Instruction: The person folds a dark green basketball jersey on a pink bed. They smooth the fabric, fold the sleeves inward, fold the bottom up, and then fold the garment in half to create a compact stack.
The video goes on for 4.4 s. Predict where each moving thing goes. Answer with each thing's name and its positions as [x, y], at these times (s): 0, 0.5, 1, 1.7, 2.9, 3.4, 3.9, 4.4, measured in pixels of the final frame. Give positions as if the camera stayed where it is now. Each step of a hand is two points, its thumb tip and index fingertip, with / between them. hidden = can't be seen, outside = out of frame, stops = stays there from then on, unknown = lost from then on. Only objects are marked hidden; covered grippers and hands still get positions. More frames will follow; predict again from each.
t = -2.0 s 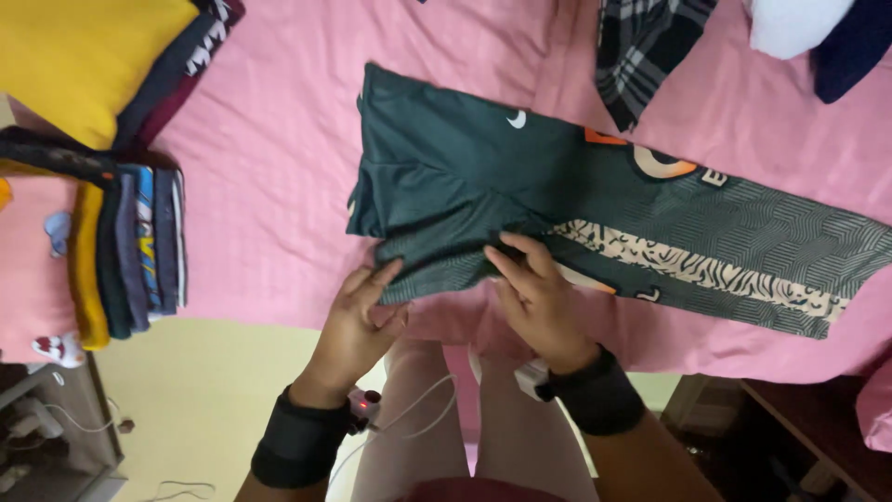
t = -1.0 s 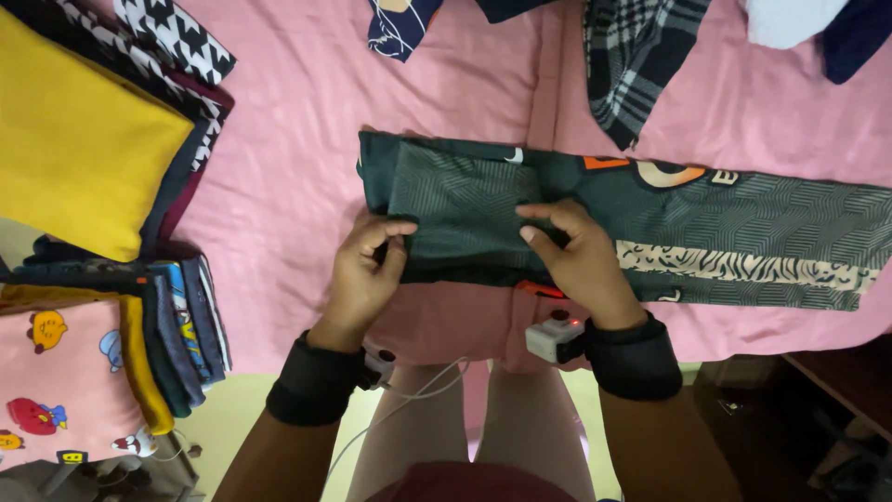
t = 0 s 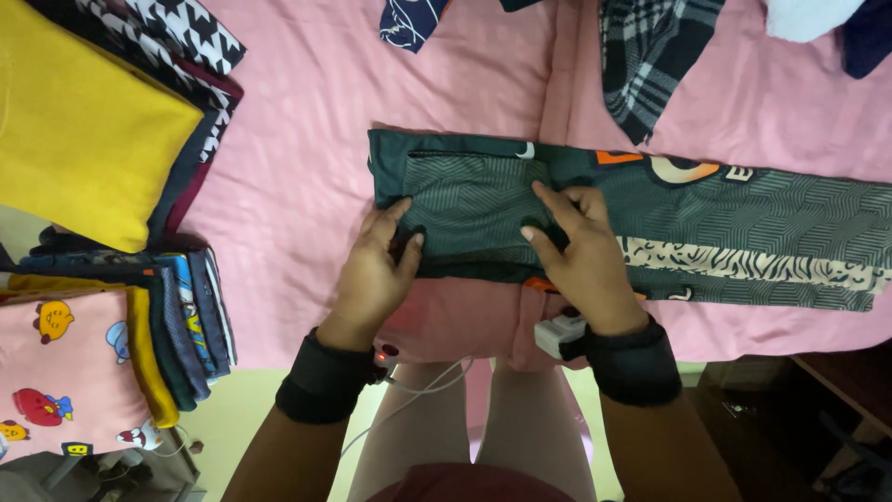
dark green basketball jersey: [627, 223] [619, 224] [587, 220] [603, 224] [636, 235] [635, 230] [639, 232] [630, 233]
left hand: [416, 236]/[408, 200] [361, 251]/[354, 246] [382, 293]/[362, 282] [370, 197]/[356, 180] [473, 255]/[463, 178] [446, 240]/[430, 158] [402, 175]/[376, 131] [370, 126]/[370, 134]
right hand: [526, 234]/[540, 187] [451, 261]/[450, 232] [411, 262]/[404, 241] [485, 251]/[488, 232] [529, 218]/[549, 207] [532, 226]/[532, 175] [531, 232]/[550, 174] [520, 235]/[536, 179]

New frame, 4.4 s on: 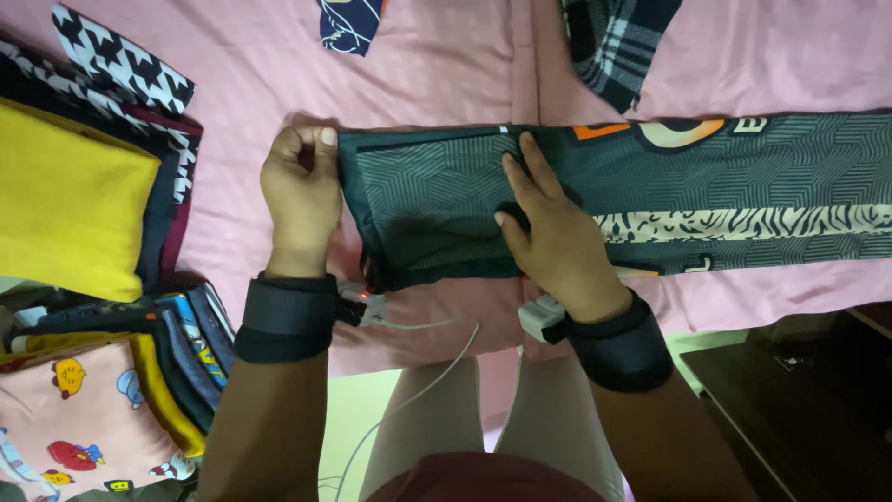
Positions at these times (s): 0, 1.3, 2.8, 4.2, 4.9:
dark green basketball jersey: [616, 198] [619, 206] [650, 216] [673, 216] [640, 208]
left hand: [332, 131]/[334, 140] [394, 299]/[370, 294] [595, 319]/[608, 305] [757, 259]/[746, 187] [773, 272]/[765, 199]
right hand: [501, 218]/[508, 157] [591, 297]/[596, 292] [716, 302]/[708, 307] outside outside

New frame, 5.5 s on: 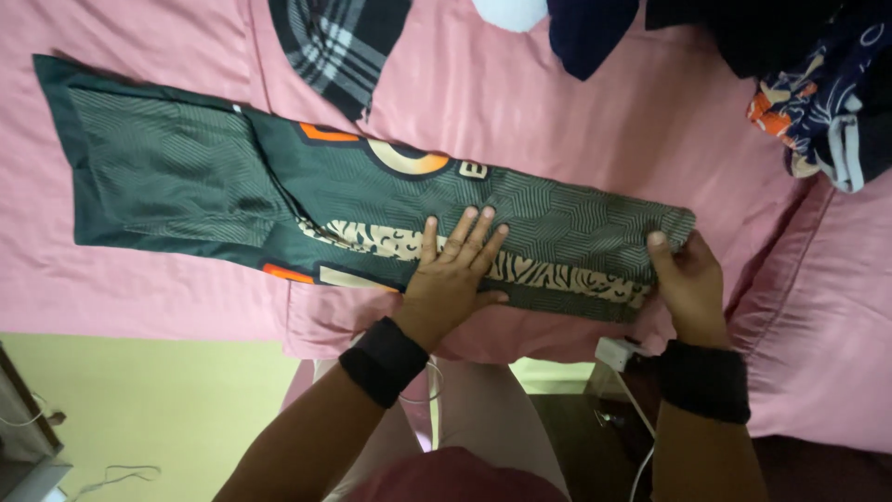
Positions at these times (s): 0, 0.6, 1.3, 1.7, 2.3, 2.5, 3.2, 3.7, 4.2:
dark green basketball jersey: [383, 219] [381, 215] [437, 225] [484, 219] [292, 183] [245, 189] [265, 188] [255, 196] [266, 192]
left hand: [506, 298]/[503, 225] [510, 292]/[506, 227] [429, 289]/[442, 161] [424, 269]/[421, 193] [174, 183]/[209, 184] [147, 188]/[165, 159] [160, 184]/[134, 130] [76, 119]/[28, 74] [252, 226]/[218, 125]
right hand: [653, 237]/[654, 232] [645, 289]/[645, 252] [682, 335]/[655, 332] [595, 328]/[579, 301] [170, 303]/[165, 241] [302, 265]/[306, 229] [396, 248]/[405, 223] [474, 240]/[482, 230] [457, 179]/[443, 148]

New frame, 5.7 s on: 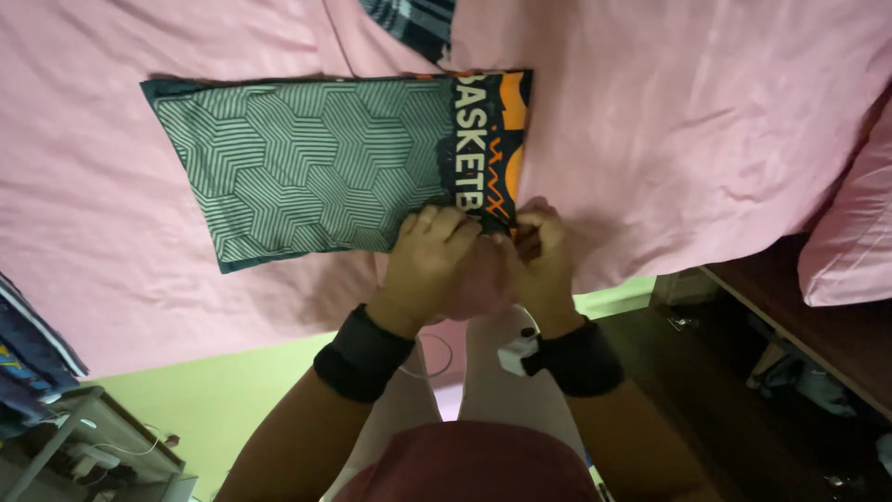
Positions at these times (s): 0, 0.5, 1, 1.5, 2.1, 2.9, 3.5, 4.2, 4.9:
dark green basketball jersey: [348, 163] [333, 163] [343, 169] [352, 170] [350, 169] [376, 157] [490, 150] [673, 151] [660, 132]
left hand: [470, 257]/[478, 226] [472, 239]/[472, 224] [458, 232]/[465, 217] [430, 247]/[436, 234] [411, 252]/[414, 235] [392, 224]/[372, 99] [500, 227]/[487, 89] [624, 221]/[654, 85] [606, 145]/[606, 147]
right hand: [494, 243]/[517, 224] [491, 230]/[519, 207] [506, 239]/[513, 215] [508, 243]/[501, 222] [496, 219]/[502, 196] [534, 203]/[532, 132] [643, 191]/[646, 118] [798, 231]/[829, 148] [659, 248]/[702, 151]

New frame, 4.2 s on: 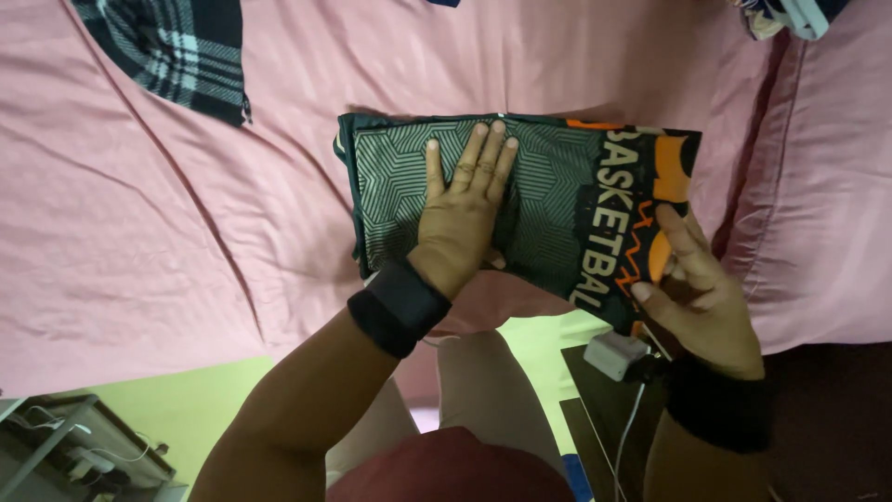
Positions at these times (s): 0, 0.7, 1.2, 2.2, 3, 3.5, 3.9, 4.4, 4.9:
dark green basketball jersey: [523, 206] [483, 195] [469, 193] [470, 191] [447, 193] [445, 196] [445, 196] [455, 197] [446, 196]
left hand: [498, 267]/[510, 141] [430, 206]/[459, 200] [419, 177]/[434, 177] [416, 254]/[384, 213] [542, 130]/[532, 113] [538, 133]/[515, 101] [437, 240]/[419, 193] [421, 181]/[381, 121] [385, 274]/[375, 273]
right hand: [638, 290]/[660, 212] [483, 306]/[503, 220] [496, 265]/[490, 225] [527, 261]/[547, 212] [507, 266]/[512, 260] [530, 279]/[538, 270] [529, 230]/[526, 177] [511, 202]/[530, 128] [516, 271]/[508, 258]

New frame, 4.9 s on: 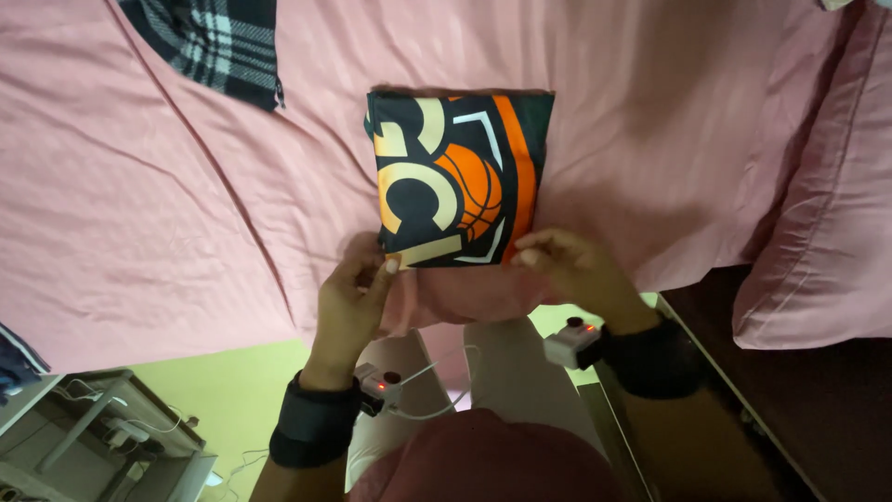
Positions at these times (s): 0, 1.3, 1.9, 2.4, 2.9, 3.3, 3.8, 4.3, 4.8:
dark green basketball jersey: [459, 179] [446, 173] [467, 176] [475, 183] [490, 184] [483, 198] [484, 197] [477, 189] [478, 185]
left hand: [395, 261]/[387, 259] [374, 278]/[373, 274] [419, 247]/[410, 220] [384, 268]/[374, 252] [430, 217]/[441, 203] [423, 188]/[456, 156] [357, 186]/[413, 165] [403, 235]/[401, 233] [411, 263]/[402, 252]
right hand: [530, 256]/[522, 241] [393, 223]/[358, 134] [540, 143]/[537, 102] [552, 206]/[555, 186] [523, 224]/[530, 193] [508, 321]/[484, 266] [489, 291]/[462, 257] [545, 239]/[558, 216] [546, 246]/[547, 237]

